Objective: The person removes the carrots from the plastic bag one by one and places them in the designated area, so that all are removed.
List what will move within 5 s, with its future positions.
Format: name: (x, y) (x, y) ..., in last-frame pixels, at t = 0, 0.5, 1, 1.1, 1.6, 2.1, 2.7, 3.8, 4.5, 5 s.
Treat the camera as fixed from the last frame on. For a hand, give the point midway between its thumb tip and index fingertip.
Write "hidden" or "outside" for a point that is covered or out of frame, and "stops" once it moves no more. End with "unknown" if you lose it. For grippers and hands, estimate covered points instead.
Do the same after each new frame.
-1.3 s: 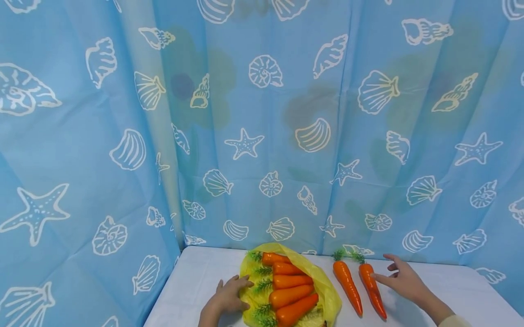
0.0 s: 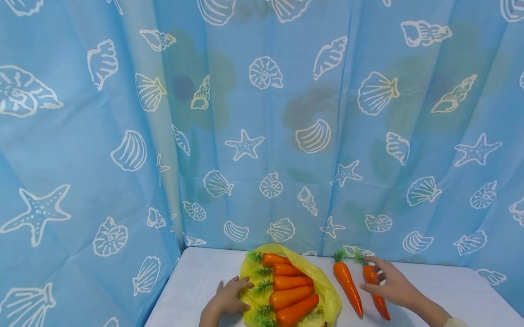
right hand: (361, 267) (355, 270) (347, 272) (345, 272) (339, 272) (333, 272) (324, 274) (310, 267) (298, 274) (295, 276)

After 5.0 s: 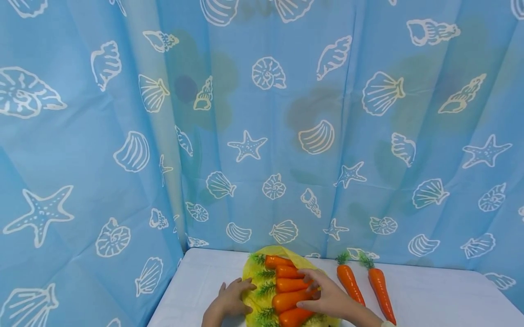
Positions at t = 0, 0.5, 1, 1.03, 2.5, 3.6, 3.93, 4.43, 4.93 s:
right hand: (298, 279) (292, 287) (290, 294) (290, 294) (290, 307) (287, 320) stops

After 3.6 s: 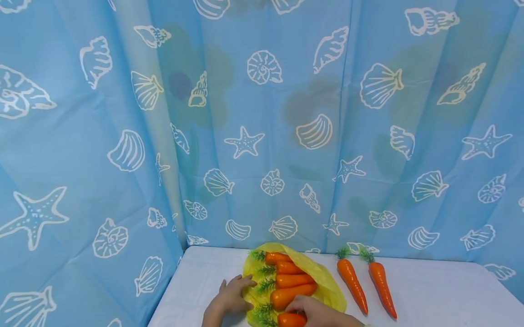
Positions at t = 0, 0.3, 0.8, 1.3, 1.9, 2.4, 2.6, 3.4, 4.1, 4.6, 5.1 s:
orange toy carrot with green top: (296, 320) (295, 320) (295, 320) (295, 320) (288, 318) (288, 316) (289, 316) (290, 312) (292, 305) (298, 302) (312, 299)
right hand: (287, 315) (287, 318) (286, 319) (286, 318) (285, 313) (284, 310) (283, 311) (281, 306) (282, 299) (288, 294) (300, 290)

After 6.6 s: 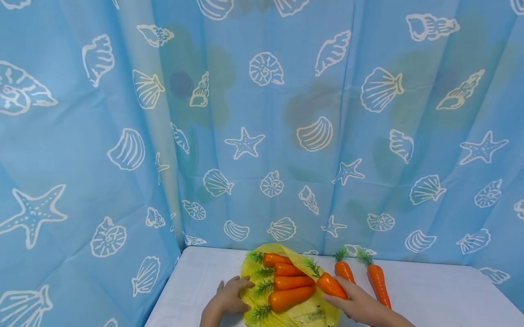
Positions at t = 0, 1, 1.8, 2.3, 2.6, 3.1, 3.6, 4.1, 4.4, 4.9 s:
orange toy carrot with green top: (336, 290) (364, 281) (385, 283) (394, 286) (396, 287) (399, 291) (401, 291) (404, 291) stops
right hand: (326, 283) (353, 272) (370, 274) (381, 277) (385, 279) (389, 284) (393, 284) (397, 281) (400, 282) (403, 285)

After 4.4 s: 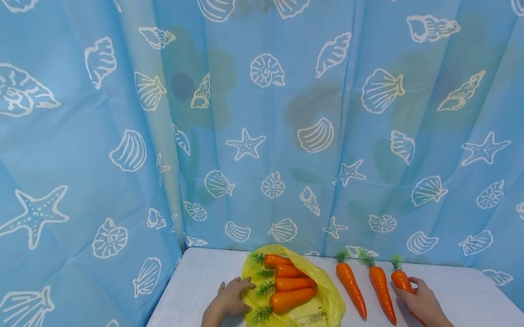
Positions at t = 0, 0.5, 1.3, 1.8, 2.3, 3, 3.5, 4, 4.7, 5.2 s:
right hand: (402, 283) (405, 287) (403, 289) (407, 283) (404, 269) (382, 252) (363, 250) (350, 248) (323, 250) (309, 258)

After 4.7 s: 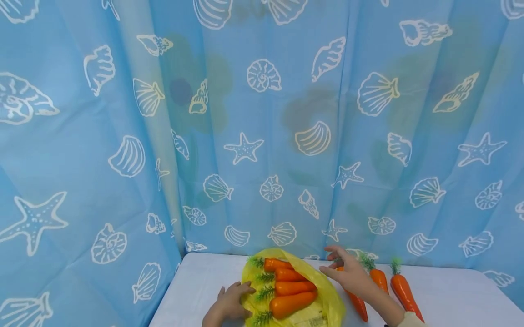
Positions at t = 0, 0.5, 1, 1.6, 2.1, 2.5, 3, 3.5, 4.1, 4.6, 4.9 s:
orange toy carrot with green top: (292, 302) (292, 302) (292, 302) (292, 302) (292, 302) (292, 302) (292, 302) (292, 302) (290, 309) stops
right hand: (322, 253) (308, 261) (298, 265) (296, 269) (300, 270) (301, 275) (291, 284) (286, 292) (284, 302) (282, 308) (280, 306)

